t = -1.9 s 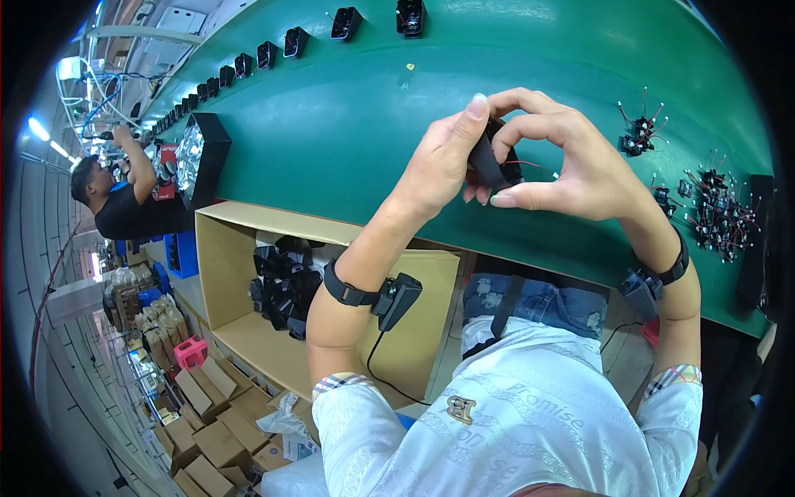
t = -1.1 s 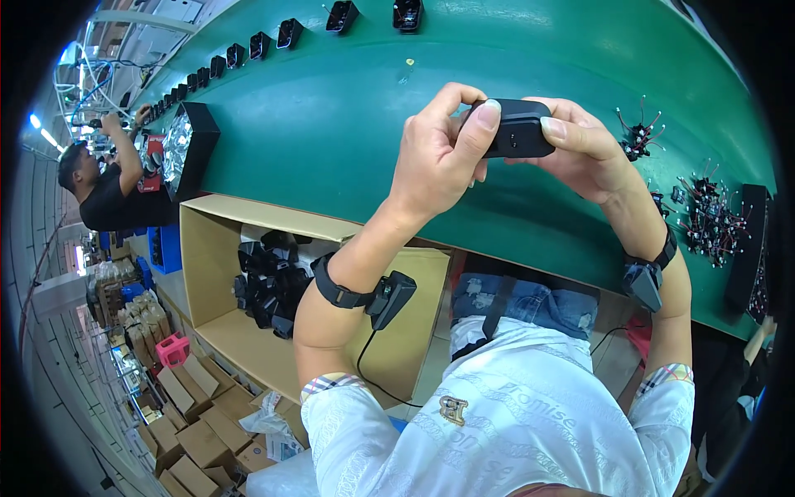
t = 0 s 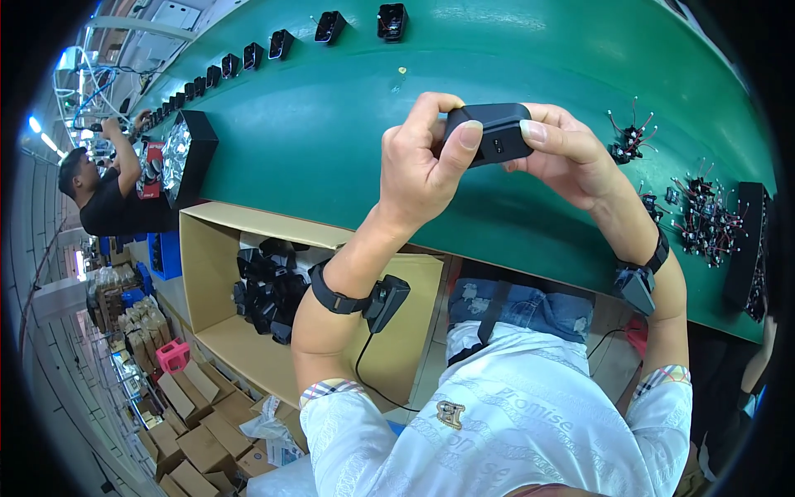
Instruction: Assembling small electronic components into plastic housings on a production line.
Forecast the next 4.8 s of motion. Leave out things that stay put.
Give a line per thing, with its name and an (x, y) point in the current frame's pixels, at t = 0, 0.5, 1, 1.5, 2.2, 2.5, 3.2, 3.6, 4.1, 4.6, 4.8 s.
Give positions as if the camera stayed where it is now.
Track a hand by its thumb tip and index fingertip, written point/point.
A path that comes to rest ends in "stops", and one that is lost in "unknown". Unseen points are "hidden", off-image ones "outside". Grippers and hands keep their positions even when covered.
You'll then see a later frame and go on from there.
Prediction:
black plastic housing: (489, 134) (499, 140) (497, 139) (489, 128) (441, 22) (434, 18) (413, 19) stops
black plastic housing: hidden hidden hidden hidden hidden hidden hidden hidden (238, 243) (278, 171) (472, 168)
small component with red wire: hidden hidden hidden hidden (573, 191) (573, 191) (573, 191) (573, 191) (575, 197) (568, 181) (565, 168)
left hand: (480, 123)/(460, 120) (484, 128)/(467, 126) (484, 125)/(468, 124) (472, 104)/(462, 87) (494, 141)/(473, 108) (495, 139)/(480, 120) (204, 231)/(207, 238) (302, 239)/(294, 228) (237, 242)/(238, 240) (268, 156)/(288, 154) (474, 142)/(466, 160)
right hand: (528, 127)/(487, 129) (530, 132)/(497, 140) (531, 134)/(498, 125) (526, 135)/(506, 104) (457, 34)/(440, 14) (452, 29)/(436, 9) (611, 166)/(606, 147) (596, 203)/(590, 180) (580, 194)/(584, 190) (577, 183)/(584, 178) (578, 171)/(591, 171)

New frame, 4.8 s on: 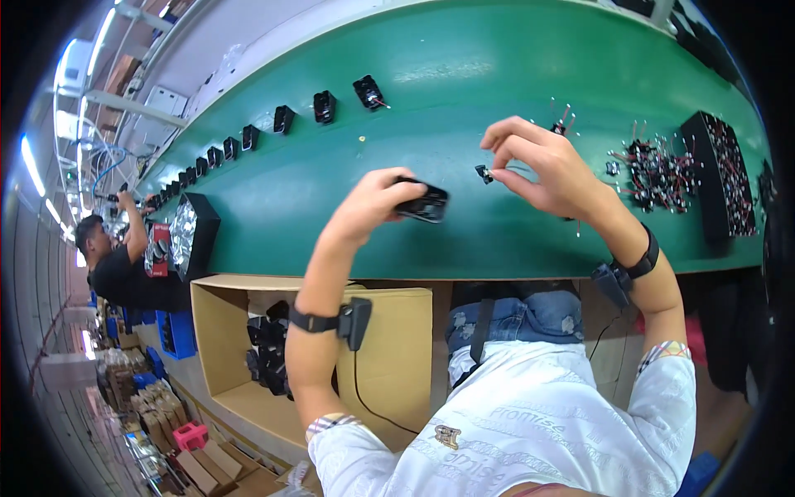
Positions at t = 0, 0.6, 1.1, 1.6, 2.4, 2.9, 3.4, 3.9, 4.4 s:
black plastic housing: (421, 200) (433, 206) (438, 212) (436, 209) (429, 200) (435, 204) (436, 213) (443, 213) (434, 206)
small component with red wire: (483, 174) (428, 211) (428, 211) (428, 211) (425, 204) (428, 206) (430, 210) (431, 213) (432, 216)
left hand: (417, 179)/(416, 196) (421, 145)/(418, 201) (423, 149)/(420, 207) (419, 150)/(434, 203) (399, 143)/(424, 195) (411, 146)/(433, 196) (423, 151)/(431, 208) (431, 152)/(427, 209) (415, 146)/(427, 202)
right hand: (501, 175)/(509, 170) (457, 207)/(452, 204) unknown

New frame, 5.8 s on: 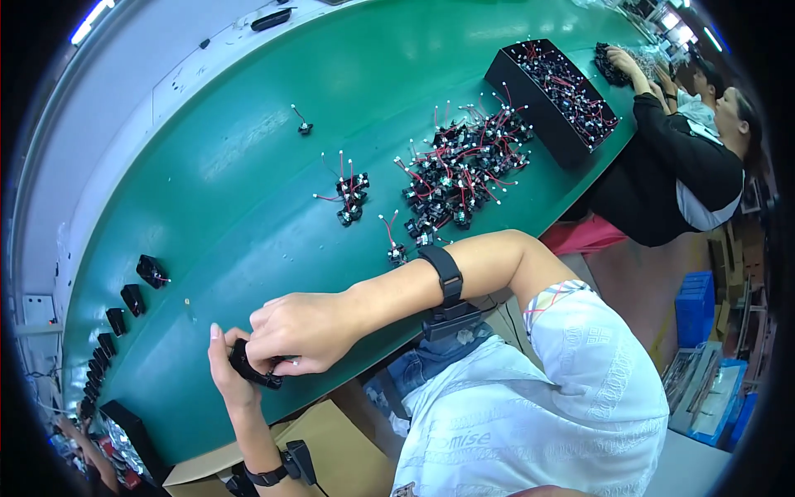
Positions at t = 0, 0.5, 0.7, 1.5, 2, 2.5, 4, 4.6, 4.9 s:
black plastic housing: (253, 365) (261, 361) (255, 349) (269, 328) (280, 318) (272, 328) (294, 345) (287, 348) (284, 343)
small component with red wire: hidden hidden hidden hidden hidden (275, 342) hidden (290, 365) (280, 354)
left hand: (209, 326)/(247, 353) (215, 322)/(252, 344) (210, 318)/(244, 332) (230, 318)/(262, 312) (243, 314)/(268, 309) (251, 334)/(253, 291) (247, 315)/(279, 325) (227, 315)/(274, 328) (221, 316)/(271, 317)
right hand: (281, 371)/(276, 366) (287, 375)/(278, 364) (286, 368)/(274, 352) (283, 344)/(261, 314) (281, 323)/(272, 319) (288, 332)/(277, 329) (304, 350)/(285, 355) (308, 363)/(276, 358) (304, 361)/(273, 339)

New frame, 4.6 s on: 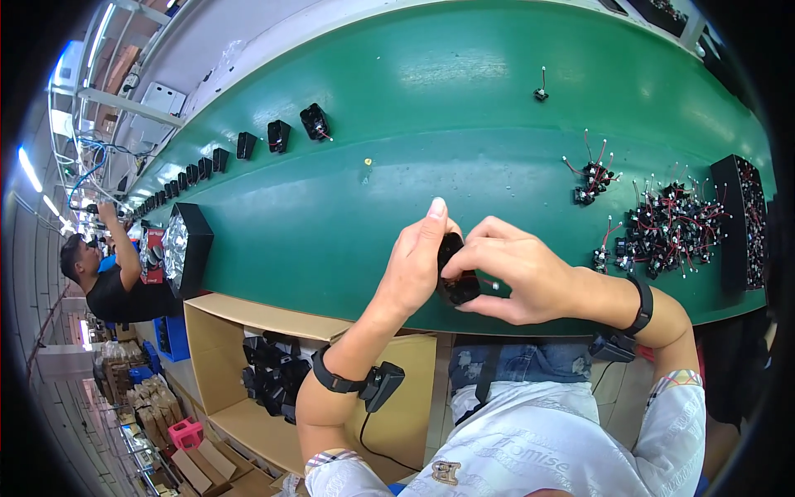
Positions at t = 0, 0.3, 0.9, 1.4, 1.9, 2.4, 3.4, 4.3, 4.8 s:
black plastic housing: (456, 270) (450, 268) (452, 268) (465, 290) (602, 80) (599, 96) (566, 100) stops
black plastic housing: hidden hidden hidden hidden hidden hidden hidden (411, 229) (466, 279)
small component with red wire: (457, 288) (460, 272) hidden hidden hidden hidden hidden hidden hidden
small component with red wire: (540, 94) (540, 94) (540, 94) (540, 94) (540, 94) (540, 94) (511, 93) (493, 160) (473, 301)
left hand: (430, 199)/(457, 244) (423, 196)/(460, 232) (447, 203)/(461, 197) (437, 210)/(443, 192) (454, 218)/(441, 190) (370, 248)/(363, 231) (342, 348)/(326, 338) (401, 236)/(415, 206) (451, 247)/(498, 215)
right hand: (471, 298)/(455, 273) (476, 294)/(469, 254) (488, 261)/(473, 230) (472, 317)/(474, 290) (596, 103)/(594, 82) (587, 103)/(579, 76) (515, 89)/(509, 78) (502, 149)/(509, 145) (486, 294)/(497, 288)

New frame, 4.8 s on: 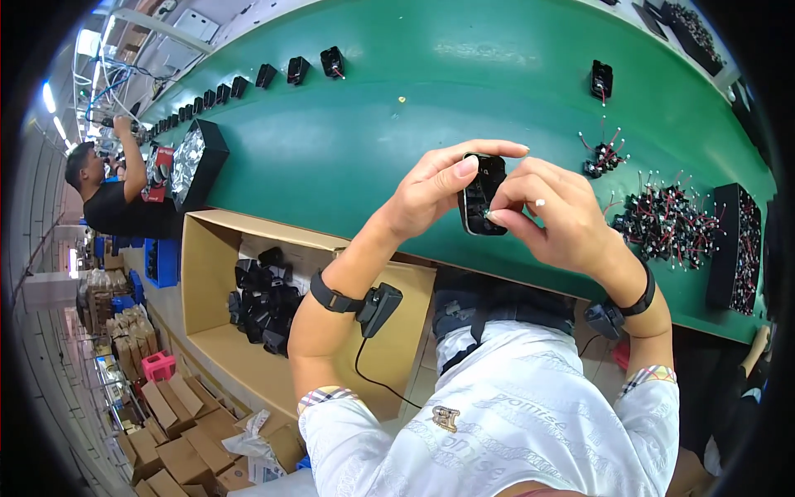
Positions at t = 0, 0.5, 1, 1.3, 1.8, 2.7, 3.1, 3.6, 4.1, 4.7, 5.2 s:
black plastic housing: (482, 195) (484, 198) (488, 192) (496, 196) (504, 202) (554, 106) (611, 82) (603, 85) (594, 77) (585, 72) (585, 72)
black plastic housing: hidden hidden hidden hidden hidden hidden hidden hidden hidden (282, 284) (216, 274)
left hand: (477, 157)/(516, 151) (479, 163)/(507, 151) (489, 142)/(496, 151) (489, 139)/(484, 153) (480, 165)/(476, 165) (447, 140)/(456, 135) (466, 156)/(465, 152) (447, 156)/(449, 155) (237, 263)/(240, 260) (300, 294)/(283, 277) (210, 257)/(219, 253)
right hand: (498, 212)/(510, 203) (492, 210)/(497, 200) (508, 223)/(498, 191) (497, 221)/(487, 187) (511, 194)/(473, 196) (551, 149)/(563, 128) (613, 102)/(620, 89) (605, 104)/(612, 91) (596, 96)/(603, 82) (613, 100)/(619, 85) (592, 164)/(590, 145)

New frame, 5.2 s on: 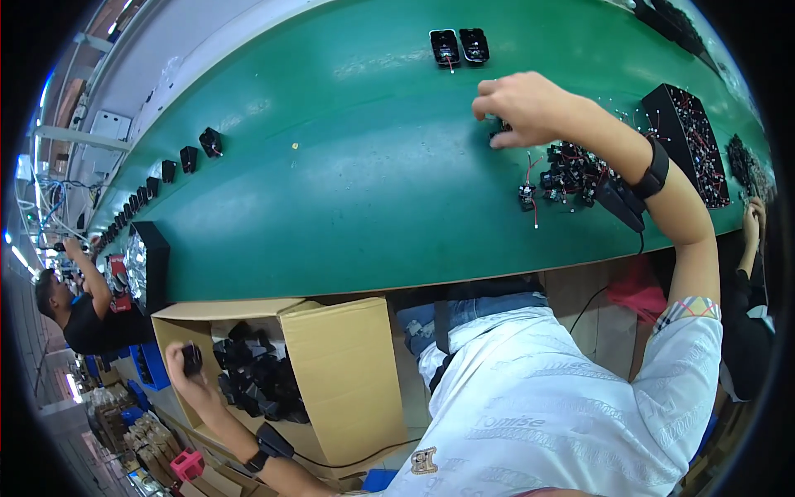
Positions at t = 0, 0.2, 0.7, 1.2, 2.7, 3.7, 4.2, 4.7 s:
black plastic housing: (190, 360) (260, 295) (387, 231) (402, 237) (399, 238) (373, 232) (390, 233) (396, 242)
small component with red wire: hidden hidden hidden hidden (406, 214) (382, 242) (388, 243) hidden
left hand: (179, 347)/(186, 341) (241, 260)/(258, 272) (391, 186)/(395, 211) (408, 200)/(407, 206) (402, 188)/(421, 210) (344, 173)/(381, 200) (365, 172)/(393, 204) (366, 160)/(383, 170)
right hand: (504, 133)/(495, 115) (502, 141)/(488, 122) (477, 140)/(474, 129) (485, 163)/(479, 148) (422, 213)/(415, 203) (399, 239)/(395, 231) (407, 258)/(397, 235) (409, 266)/(395, 230)

